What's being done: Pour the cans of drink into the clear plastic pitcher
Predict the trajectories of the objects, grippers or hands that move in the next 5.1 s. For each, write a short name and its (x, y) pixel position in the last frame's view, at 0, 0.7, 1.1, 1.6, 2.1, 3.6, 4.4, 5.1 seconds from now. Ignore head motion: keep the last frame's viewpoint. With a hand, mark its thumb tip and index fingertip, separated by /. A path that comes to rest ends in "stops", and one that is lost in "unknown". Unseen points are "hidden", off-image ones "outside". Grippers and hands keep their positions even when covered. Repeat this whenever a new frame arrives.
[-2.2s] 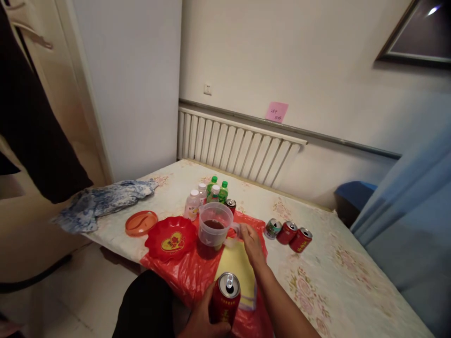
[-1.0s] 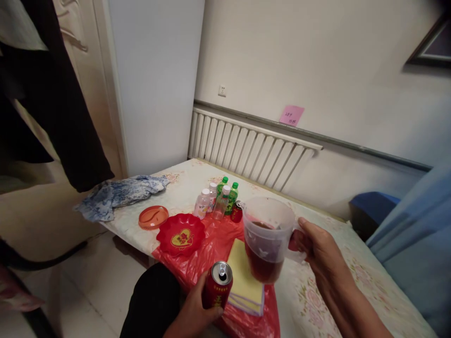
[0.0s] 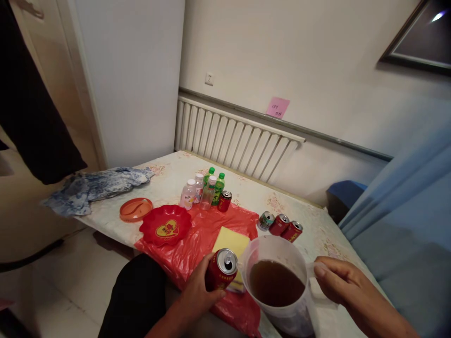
clear plastic pitcher: (279, 284) (282, 297) (281, 297) (280, 302) stops
red can with yellow lettering: (221, 269) (228, 275) (229, 278) (229, 281) (230, 282) stops
left hand: (218, 292)/(217, 252) (226, 299)/(225, 258) (226, 302)/(226, 262) (224, 305)/(227, 264) (224, 306)/(227, 266) stops
right hand: (310, 262)/(332, 289) (311, 273)/(333, 297) (308, 273)/(332, 296) (303, 278)/(331, 299) (301, 277)/(327, 297) stops

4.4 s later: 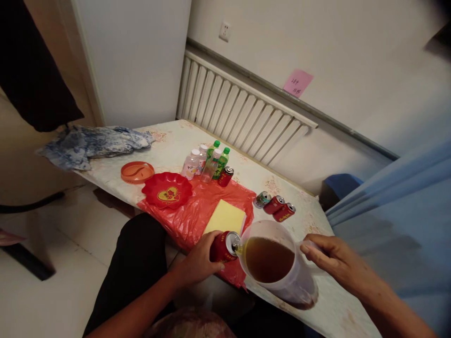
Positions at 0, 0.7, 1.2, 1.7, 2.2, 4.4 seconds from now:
clear plastic pitcher: (276, 263) (275, 263) (275, 263) (274, 263) (271, 261) (213, 177)
red can with yellow lettering: (225, 247) (225, 247) (225, 248) (226, 248) (224, 248) (206, 231)
left hand: (220, 265)/(224, 233) (221, 265)/(224, 233) (221, 266)/(224, 234) (221, 266)/(224, 235) (221, 266)/(223, 235) (205, 245)/(205, 220)
right hand: (298, 245)/(318, 263) (297, 245)/(318, 262) (297, 245)/(317, 263) (296, 245)/(317, 263) (292, 244)/(312, 262) (243, 192)/(240, 191)

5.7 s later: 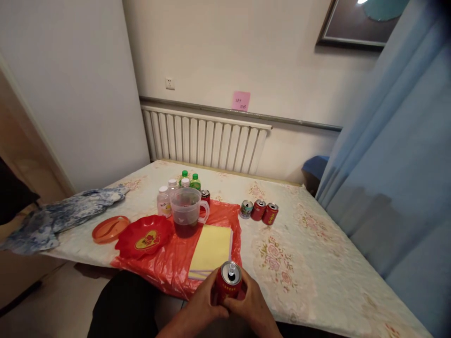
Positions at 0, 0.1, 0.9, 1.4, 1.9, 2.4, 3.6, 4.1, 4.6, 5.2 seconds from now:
red can with yellow lettering: (229, 284) (236, 281) (255, 276) (267, 255) (286, 231) (286, 223) (284, 219) stops
left hand: (230, 314)/(230, 266) (226, 298)/(227, 264) (223, 247)/(221, 234) (220, 245)/(220, 236) stops
right hand: (229, 301)/(225, 266) (236, 296)/(234, 264) (255, 288)/(255, 262) (267, 261)/(269, 245) (283, 232)/(290, 226) (283, 223)/(290, 220) (280, 225)/(284, 221) stops

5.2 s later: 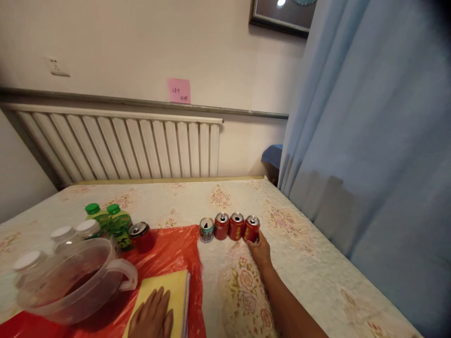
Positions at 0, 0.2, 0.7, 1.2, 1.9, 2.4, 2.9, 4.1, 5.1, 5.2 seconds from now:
right hand: (248, 239)/(253, 231) (248, 239)/(253, 231) (249, 240)/(253, 230) (248, 240)/(254, 229) (253, 258)/(258, 245) (249, 278)/(252, 264) (248, 281)/(248, 267) stops

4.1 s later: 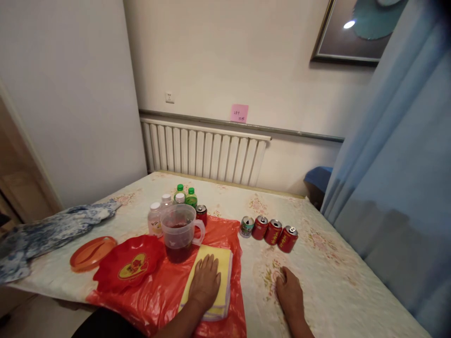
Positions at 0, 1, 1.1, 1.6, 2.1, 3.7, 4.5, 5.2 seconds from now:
red can with black top band: (202, 215) (202, 215) (202, 215) (202, 215) (202, 215) (207, 215) (219, 265) (202, 276)
right hand: (281, 276)/(282, 268) (280, 277)/(282, 268) (280, 276)/(282, 268) (280, 276)/(282, 269) (280, 276)/(282, 268) (197, 215)/(203, 208) (209, 269)/(218, 245) (195, 264)/(204, 252)

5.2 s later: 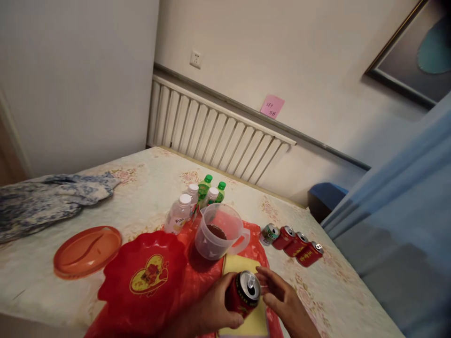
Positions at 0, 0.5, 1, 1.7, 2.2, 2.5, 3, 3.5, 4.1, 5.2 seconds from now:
clear plastic pitcher: (218, 233) (218, 233) (219, 233) (236, 223) (306, 249) (321, 291) (316, 311) (311, 310) (294, 295) (267, 271)
red can with black top band: (243, 294) (241, 296) (241, 297) (246, 302) (246, 291) (247, 281) (249, 280) (249, 280) (233, 269) (221, 257)
left hand: (239, 324)/(247, 280) (233, 333)/(241, 288) (235, 334)/(241, 289) outside/(245, 289) (241, 321)/(247, 277) (243, 305)/(248, 268) (245, 302)/(250, 268) (246, 304)/(249, 268) (230, 292)/(235, 258) (218, 278)/(221, 244)
right hand: (263, 292)/(256, 269) (261, 238)/(257, 234) (241, 232)/(244, 246) (264, 216)/(267, 231) (341, 230)/(335, 238) (360, 265)/(361, 283) (348, 286)/(370, 313) (338, 288)/(364, 310) (317, 272)/(341, 291) (284, 245)/(300, 258)

